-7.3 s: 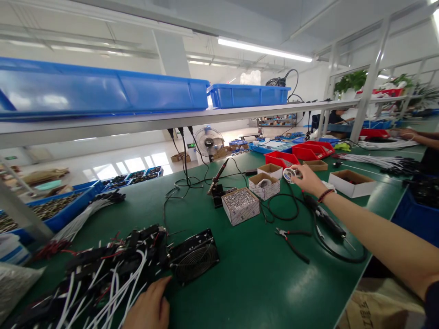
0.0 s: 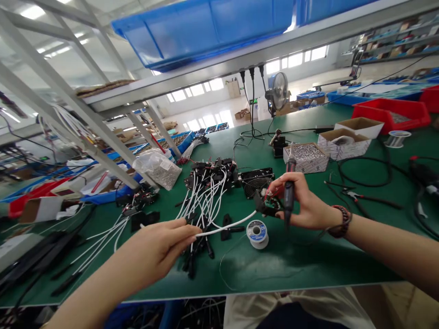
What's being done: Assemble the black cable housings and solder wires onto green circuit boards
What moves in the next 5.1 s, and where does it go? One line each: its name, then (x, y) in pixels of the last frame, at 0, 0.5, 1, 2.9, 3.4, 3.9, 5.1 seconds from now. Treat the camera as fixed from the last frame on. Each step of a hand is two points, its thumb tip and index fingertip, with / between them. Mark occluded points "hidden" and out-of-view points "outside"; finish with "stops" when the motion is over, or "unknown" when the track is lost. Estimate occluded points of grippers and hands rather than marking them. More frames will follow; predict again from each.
black and red soldering iron: (289, 192) (272, 214) (277, 209) hidden (300, 196) (297, 199) (298, 200)
circuit board housing with white cable: (268, 205) (254, 223) (253, 220) (253, 226) stops
left hand: (194, 240)/(206, 240) (236, 264)/(245, 263) (293, 295)/(294, 292) (227, 228)/(230, 227) (229, 230)/(229, 232) (231, 233)/(233, 232) (233, 231)/(236, 231)
right hand: (276, 217)/(278, 187) (264, 237)/(258, 210) (269, 231)/(262, 206) unknown

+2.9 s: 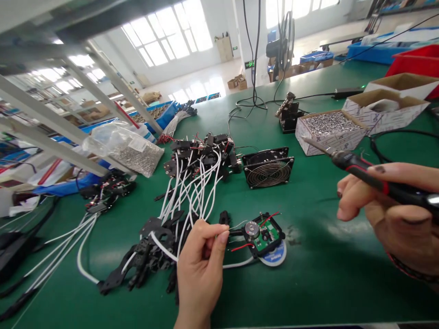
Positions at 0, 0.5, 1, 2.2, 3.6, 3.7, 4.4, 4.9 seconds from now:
black and red soldering iron: hidden (356, 201) (346, 204) (346, 205) (343, 215) (342, 215) (295, 220) (291, 224)
circuit board housing with white cable: (263, 235) (263, 235) (263, 235) (263, 235) (263, 235) (263, 235) (262, 234) (266, 245)
left hand: (224, 232)/(228, 232) (227, 236)/(228, 241) (230, 238)/(233, 239) (233, 235)/(237, 238) (234, 244)/(238, 246) (234, 244)/(238, 246) (228, 262)/(229, 248) (242, 268)/(245, 269)

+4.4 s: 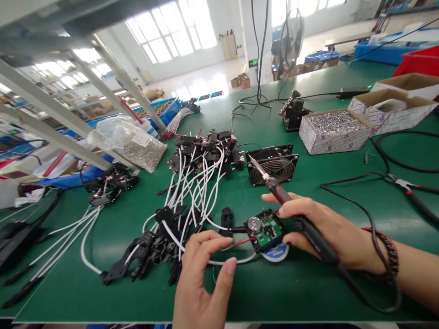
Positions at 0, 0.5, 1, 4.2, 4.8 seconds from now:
black and red soldering iron: (298, 218) (294, 221) (295, 225) hidden (314, 226)
circuit board housing with white cable: (265, 230) (268, 241) stops
left hand: (229, 257)/(231, 243) (243, 263)/(247, 264) (262, 268)/(266, 271) (256, 251)/(259, 264) (256, 251)/(259, 263)
right hand: (286, 237)/(280, 220) (282, 256)/(280, 228) (286, 266)/(281, 236) unknown

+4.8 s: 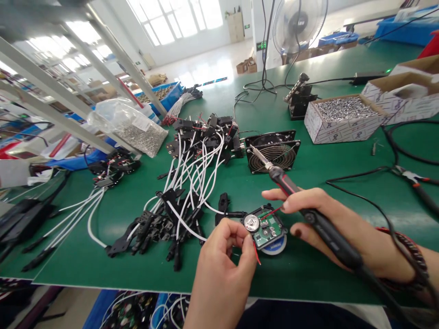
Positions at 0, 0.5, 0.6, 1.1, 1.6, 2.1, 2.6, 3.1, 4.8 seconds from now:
black and red soldering iron: (309, 213) (286, 215) (286, 215) (285, 217) (285, 218) (299, 215) (373, 228) (367, 237) (357, 194)
left hand: (250, 235)/(252, 246) (249, 255)/(258, 266) (248, 253)/(257, 263) (242, 232)/(245, 240) (246, 229)/(244, 235) stops
right hand: (293, 233)/(284, 216) (277, 244)/(267, 219) (276, 244)/(267, 218) (275, 246)/(266, 222) (275, 244)/(265, 222) (287, 230)/(272, 217) (388, 236)/(352, 232) (337, 240)/(328, 238) (351, 215)/(341, 192)

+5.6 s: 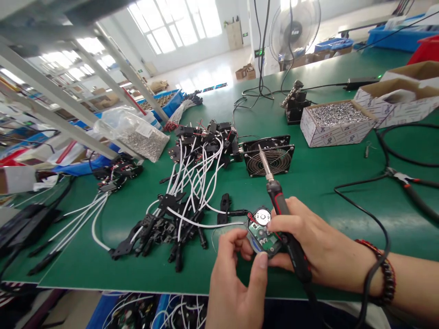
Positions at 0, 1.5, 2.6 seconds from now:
black and red soldering iron: (285, 222) (278, 229) hidden
circuit board housing with white cable: (264, 235) (264, 249) (264, 251)
left hand: (254, 249)/(246, 238) (252, 254)/(264, 254) (251, 255)/(266, 256)
right hand: (273, 254)/(271, 236) (275, 273)/(262, 238) unknown

